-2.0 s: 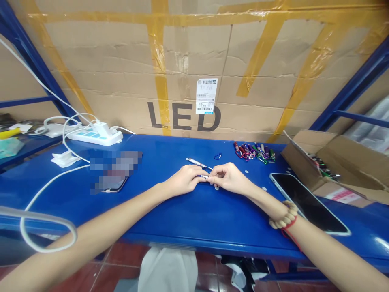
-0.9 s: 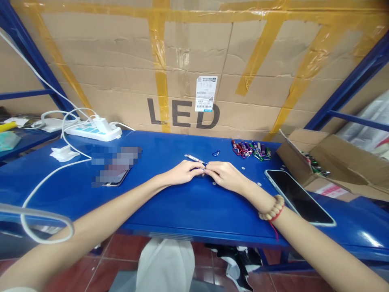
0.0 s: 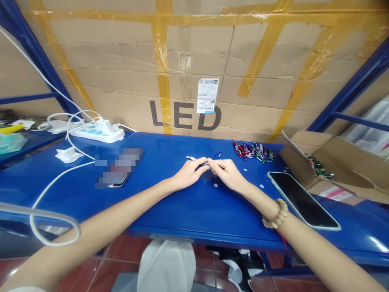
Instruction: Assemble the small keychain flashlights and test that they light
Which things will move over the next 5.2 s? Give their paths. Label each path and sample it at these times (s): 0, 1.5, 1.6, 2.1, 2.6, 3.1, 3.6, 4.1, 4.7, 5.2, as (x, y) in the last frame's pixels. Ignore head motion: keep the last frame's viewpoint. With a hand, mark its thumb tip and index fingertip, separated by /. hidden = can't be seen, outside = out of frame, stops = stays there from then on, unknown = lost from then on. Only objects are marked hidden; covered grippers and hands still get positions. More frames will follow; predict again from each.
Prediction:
left hand: (210, 164)/(211, 169) (206, 160)/(208, 159) (204, 158)/(207, 157) (207, 167)/(205, 170) (207, 168)/(208, 167) (207, 165)/(208, 168) (208, 167)/(209, 168) (209, 167)/(208, 169) (207, 170)/(206, 171) (208, 169)/(205, 171)
right hand: (208, 160)/(215, 175) (208, 160)/(208, 159) (209, 160)/(208, 156) (208, 166)/(210, 168) (206, 168)/(208, 171) (208, 164)/(210, 165) (205, 163)/(211, 176) (210, 166)/(208, 170) (205, 168)/(209, 174) (210, 165)/(209, 170)

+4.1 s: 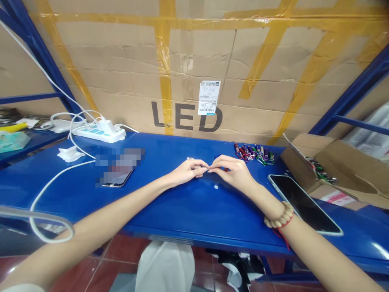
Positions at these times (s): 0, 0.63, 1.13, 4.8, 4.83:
blue mini flashlight: (204, 169) (203, 170) (204, 169) (191, 150) (191, 150)
left hand: (209, 169)/(209, 170) (208, 171)/(207, 173) (209, 170)/(205, 173) (200, 151)/(196, 148) (200, 151)/(196, 148)

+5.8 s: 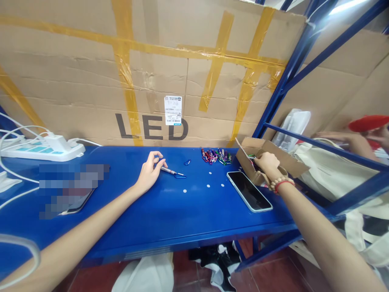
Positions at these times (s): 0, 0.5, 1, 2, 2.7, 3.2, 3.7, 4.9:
blue mini flashlight: (157, 161) (157, 161) (157, 160) (156, 167) (160, 165) (165, 167) (170, 174) (169, 171)
left hand: (165, 159)/(162, 158) (165, 159)/(163, 157) (166, 159)/(163, 158) (171, 163)/(172, 166) (170, 165)/(173, 164) (171, 168)/(176, 169) (173, 175)/(177, 175) (171, 172)/(174, 172)
right hand: (256, 158)/(257, 158) (258, 153)/(255, 151) (256, 161)/(253, 160) (229, 136)/(234, 133) (173, 165)/(175, 160) (173, 167)/(173, 166) (175, 173)/(177, 176) (169, 169)/(177, 181)

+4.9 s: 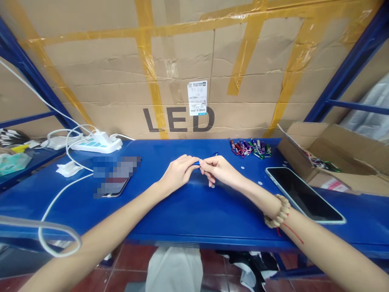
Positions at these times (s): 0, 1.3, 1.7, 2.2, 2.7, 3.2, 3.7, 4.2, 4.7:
silver mini flashlight: (195, 165) (195, 165) (191, 160) (190, 155) (184, 153) (188, 154) (187, 159) (191, 158) (194, 159)
blue carabiner clip: hidden (205, 164) (202, 156) (201, 154) (198, 151) (201, 157) (198, 162) (200, 160) (203, 162)
left hand: (198, 165)/(200, 165) (199, 164)/(201, 156) (194, 160)/(196, 160) (197, 154)/(196, 164) (196, 152)/(195, 152) (196, 151)/(196, 158) (197, 155)/(196, 164) (197, 153)/(197, 164) (200, 156)/(198, 166)
right hand: (196, 162)/(204, 174) (208, 165)/(208, 164) (207, 153)/(207, 154) (203, 156)/(200, 152) (204, 152)/(201, 153) (201, 157)/(198, 150) (200, 165)/(196, 159) (201, 166)/(201, 165) (202, 165)/(205, 168)

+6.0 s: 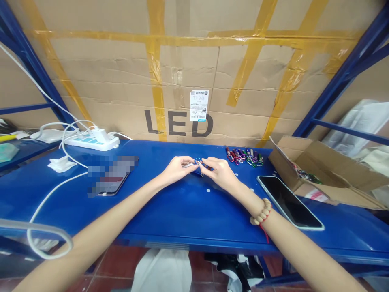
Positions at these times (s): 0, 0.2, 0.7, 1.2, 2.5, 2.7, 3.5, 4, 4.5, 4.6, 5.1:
silver mini flashlight: (190, 165) (189, 165) (189, 166) (188, 166) (182, 164) (183, 166) (192, 161) (190, 164) (193, 163) (194, 164) (194, 174)
left hand: (201, 166)/(199, 166) (199, 167)/(199, 168) (197, 166)/(197, 173) (197, 165)/(198, 168) (188, 156)/(189, 161) (191, 157)/(194, 161) (195, 161)/(200, 162) (198, 163)/(200, 165) (199, 165)/(201, 165) (199, 166)/(200, 168) (197, 176)/(197, 180)
right hand: (199, 165)/(201, 170) (199, 166)/(201, 172) (198, 165)/(200, 171) (198, 162)/(199, 170) (203, 164)/(203, 157) (200, 162)/(197, 155) (197, 159)/(195, 156) (205, 154)/(204, 154) (200, 161)/(199, 162) (199, 163)/(199, 163) (200, 172)/(203, 181)

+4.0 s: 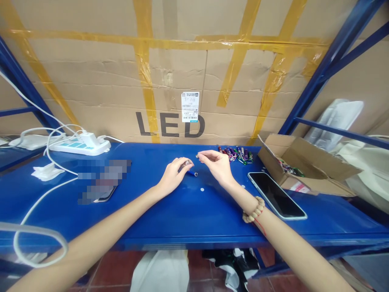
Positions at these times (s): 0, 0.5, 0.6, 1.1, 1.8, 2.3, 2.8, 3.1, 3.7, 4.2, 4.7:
silver mini flashlight: (184, 165) (187, 164) (187, 165) (188, 175) (190, 169) (188, 172) (188, 176) (187, 172) (187, 167) (177, 155) (179, 156)
left hand: (191, 163)/(193, 166) (193, 165)/(194, 166) (192, 167)/(194, 168) (191, 176)/(191, 180) (193, 170)/(196, 168) (192, 172)/(195, 175) (191, 176)/(197, 175) (192, 173)/(197, 170) (193, 168)/(197, 170) (181, 151)/(182, 158) (183, 152)/(184, 161)
right hand: (197, 155)/(196, 154) (193, 162)/(192, 162) (192, 163)/(192, 164) (193, 173)/(197, 181) (192, 167)/(198, 179) (194, 171)/(194, 172) (195, 173)/(194, 176) (197, 169)/(193, 172) (195, 166)/(192, 166) (258, 139)/(255, 135) (282, 168)/(283, 166)

